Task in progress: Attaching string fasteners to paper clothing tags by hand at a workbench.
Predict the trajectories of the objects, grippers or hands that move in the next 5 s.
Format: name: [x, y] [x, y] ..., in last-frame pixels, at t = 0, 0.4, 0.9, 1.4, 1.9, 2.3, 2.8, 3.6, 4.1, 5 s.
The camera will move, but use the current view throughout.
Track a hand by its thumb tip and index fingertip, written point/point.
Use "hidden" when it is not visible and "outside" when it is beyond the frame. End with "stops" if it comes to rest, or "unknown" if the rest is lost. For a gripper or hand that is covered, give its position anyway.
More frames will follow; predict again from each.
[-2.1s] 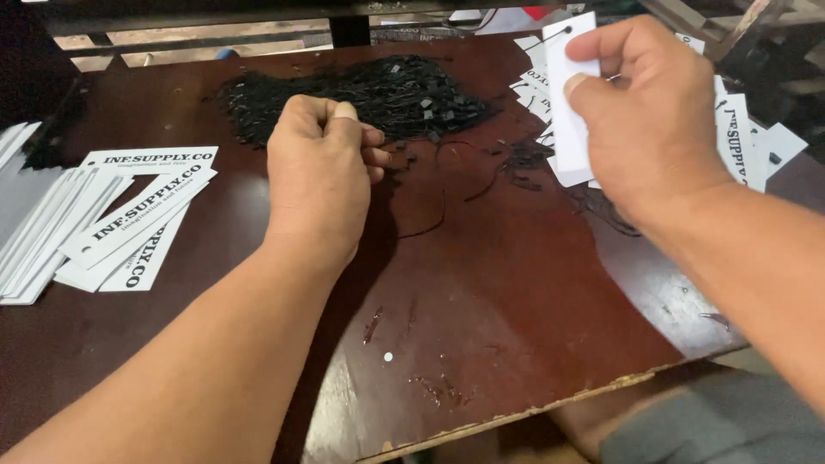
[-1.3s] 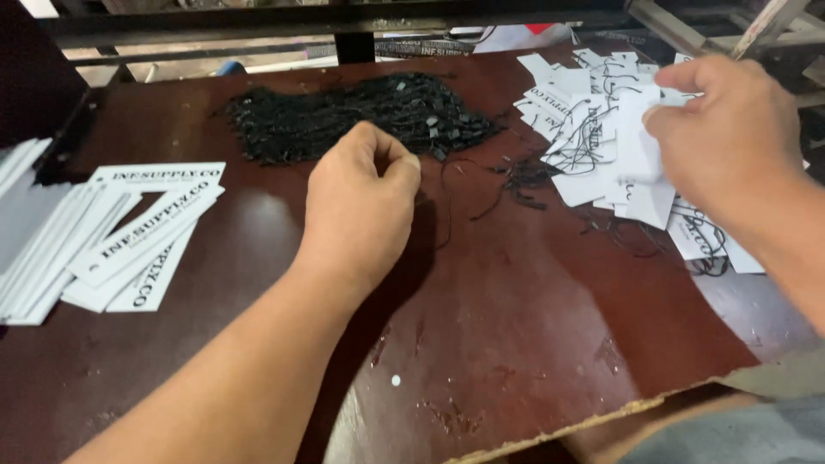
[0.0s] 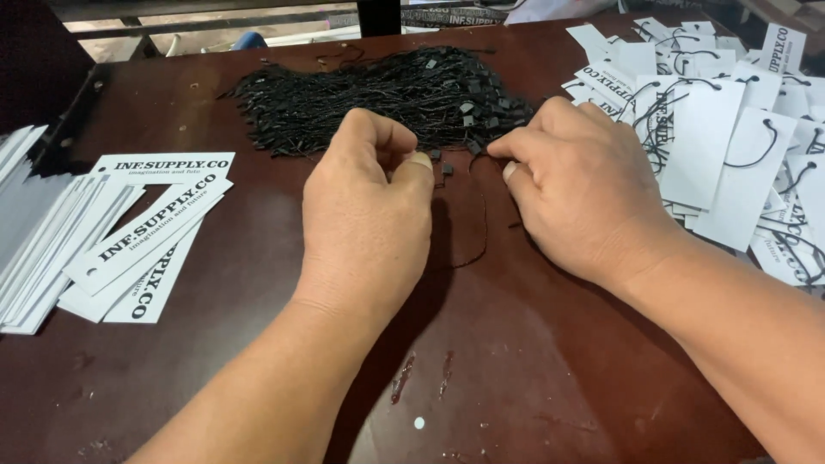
black string fastener: [486, 232] [486, 232] [489, 230] [469, 203] [485, 175] [505, 166] [516, 198] [502, 173] [457, 229] [442, 222]
left hand: [409, 162]/[416, 155] [408, 164]/[416, 159] [412, 164]/[416, 156] [419, 169]/[425, 167] [465, 181]/[474, 141] [486, 154]/[482, 177] [494, 201]/[490, 199] [354, 153]/[346, 188] [373, 172]/[373, 187] [415, 198]/[415, 223]
right hand: [520, 164]/[496, 152] [476, 184]/[455, 157] [479, 188]/[480, 186] [472, 186]/[492, 194] [511, 172]/[505, 157] [508, 194]/[489, 136] [523, 183]/[523, 191] [661, 184]/[660, 183] [557, 210]/[543, 196] [438, 210]/[447, 234]

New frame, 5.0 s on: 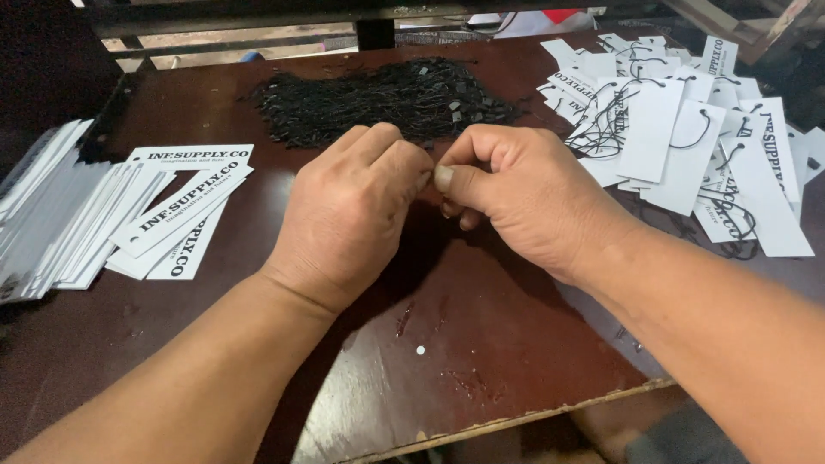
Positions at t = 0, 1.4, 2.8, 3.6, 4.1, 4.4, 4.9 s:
black string fastener: [433, 180] [441, 181] [441, 188] [432, 196] [431, 191] [430, 194] [428, 197]
left hand: [411, 166]/[412, 185] [404, 167]/[418, 190] [410, 186]/[413, 199] [420, 179]/[401, 199] stops
right hand: [430, 176]/[438, 195] [441, 181]/[446, 196] [440, 194]/[446, 197] [437, 198]/[440, 197] [435, 189]/[444, 198] [432, 193]/[442, 194] [431, 198]/[437, 198]

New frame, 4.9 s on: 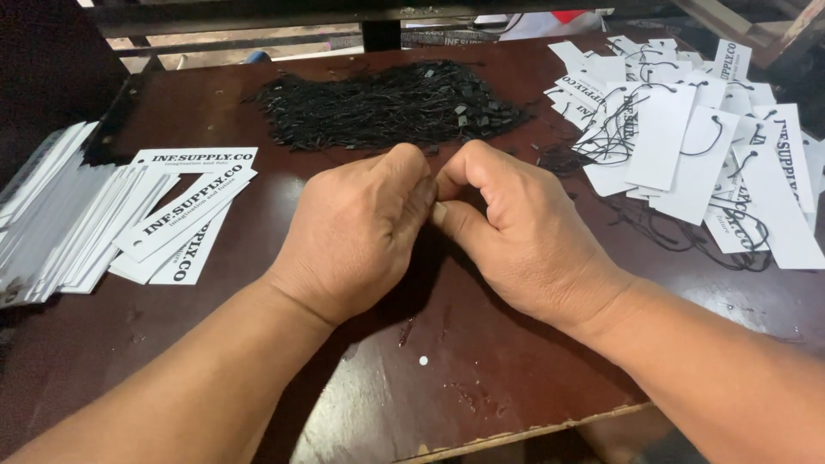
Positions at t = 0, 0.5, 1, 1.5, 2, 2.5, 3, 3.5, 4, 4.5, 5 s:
white printed paper tag: [184, 209] [184, 209] [184, 209] [184, 209] [184, 209] [213, 182] [194, 193] [159, 158] [171, 136] [385, 141] [428, 166]
white printed paper tag: [195, 159] [195, 159] [195, 159] [195, 159] [195, 159] [195, 159] [182, 146] [203, 140] [193, 145] stops
black string fastener: [434, 204] [434, 202] [440, 205] [451, 206] [452, 222] stops
left hand: [428, 182]/[404, 204] [425, 191]/[401, 205] [425, 191]/[403, 206] [435, 189]/[412, 199] [373, 168]/[375, 157] [227, 191]/[173, 191] [215, 200]/[183, 196] [176, 151]/[161, 166] [145, 117]/[158, 69] [355, 150]/[362, 139] [413, 185]/[417, 198]
right hand: [438, 205]/[444, 204] [440, 203]/[444, 200] [443, 198]/[455, 208] [457, 186]/[468, 199] [473, 181]/[481, 195] [473, 185]/[479, 200] [475, 186]/[479, 204] [474, 188]/[478, 204] [473, 186]/[478, 203] [473, 183]/[474, 198] [476, 180]/[478, 195]

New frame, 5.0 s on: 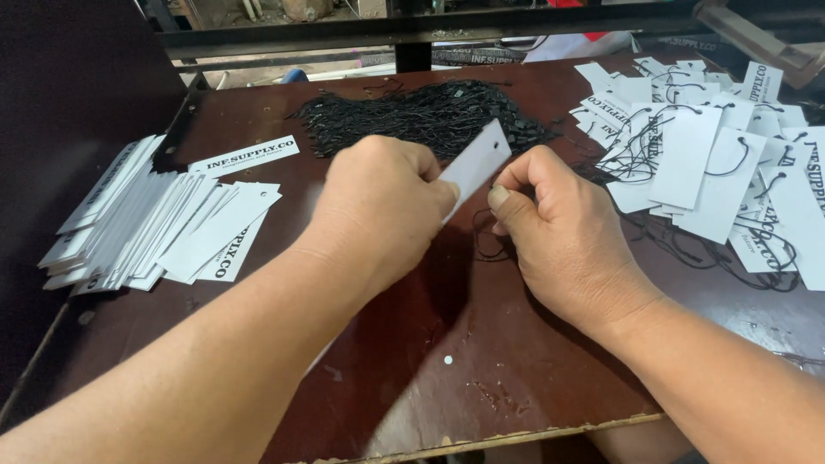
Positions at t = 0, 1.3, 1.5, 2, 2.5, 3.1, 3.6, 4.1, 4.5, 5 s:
white printed paper tag: [462, 180] [488, 214] [485, 210] [485, 211] [484, 213] [482, 222] [499, 233] [529, 242] [517, 234] [525, 222]
black string fastener: [478, 236] [506, 232] [510, 239] [516, 230] [516, 230] [519, 228] [519, 196] [492, 183] [485, 178] [488, 174]
left hand: [443, 196]/[447, 209] [491, 202]/[516, 191] [484, 205]/[512, 181] [475, 224]/[512, 168] [477, 232]/[520, 173] [493, 221]/[524, 179] [508, 177]/[509, 189] [487, 175]/[485, 190] [467, 162]/[469, 186] [463, 162]/[467, 183]
right hand: [502, 194]/[503, 208] [512, 190]/[513, 201] [512, 186]/[513, 199] [523, 175]/[523, 192] [519, 175]/[524, 199] [514, 177]/[517, 198] [514, 178]/[511, 193] [500, 185]/[499, 198] [505, 204]/[493, 204] [526, 194]/[512, 150]

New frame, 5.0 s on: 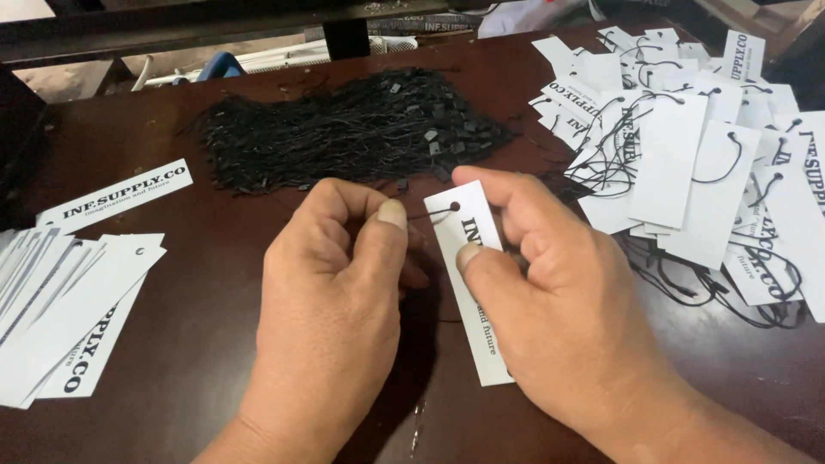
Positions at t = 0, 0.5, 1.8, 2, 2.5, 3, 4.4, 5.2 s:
white printed paper tag: [480, 284] [609, 187] [758, 188] [783, 189] stops
black string fastener: [429, 213] [588, 117] [703, 149] [718, 153] stops
black string fastener: hidden [462, 195] [462, 195] [462, 195] [462, 195] [467, 199] [478, 184] [468, 207]
left hand: [390, 209]/[398, 240] [317, 205]/[334, 228] [358, 228]/[363, 213] [363, 243]/[385, 237] [378, 266]/[387, 265] [381, 270]/[387, 269] [398, 201]/[401, 228] [340, 233]/[361, 231]
right hand: [478, 248]/[457, 181] [615, 156]/[656, 94] [641, 153]/[629, 107] [537, 213]/[514, 193] [500, 193]/[491, 193] [505, 199]/[507, 207] [573, 185]/[563, 178] [605, 241]/[581, 230]

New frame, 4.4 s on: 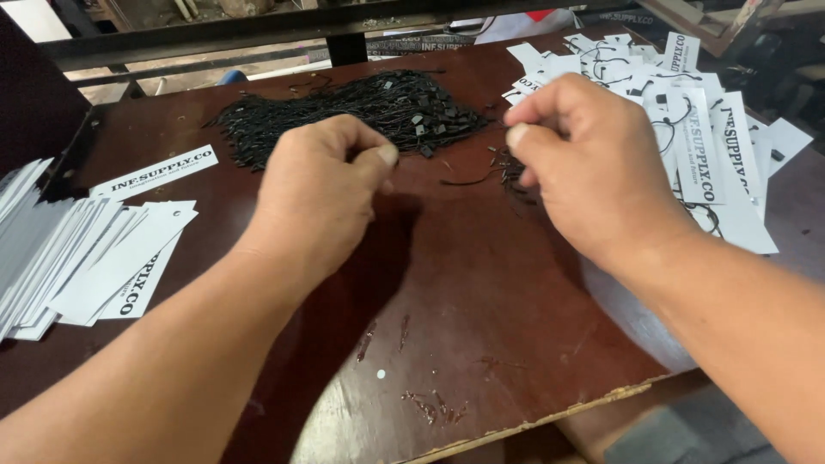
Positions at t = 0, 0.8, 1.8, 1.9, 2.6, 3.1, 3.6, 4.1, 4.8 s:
white paper tag with blank back: [122, 263] [122, 263] [122, 263] [122, 263] [129, 259] [134, 256] [315, 219] [413, 232] [409, 239]
black string fastener: [451, 142] [444, 161] [415, 219] [417, 215] [422, 225] [421, 229] [425, 226] [439, 181] [447, 195]
left hand: [388, 153]/[391, 174] [344, 178]/[360, 177] [409, 187]/[421, 156] [410, 188]/[424, 159] [231, 192]/[193, 186] [167, 219]/[123, 234] [312, 199]/[312, 184] [404, 224]/[431, 186] [421, 228]/[456, 187]
right hand: [521, 136]/[514, 132] [550, 181]/[533, 176] [405, 227]/[415, 247] [411, 219]/[417, 246] [425, 201]/[431, 229] [428, 211]/[435, 235] [438, 199]/[437, 215] [448, 184]/[448, 196] [458, 182]/[456, 196]

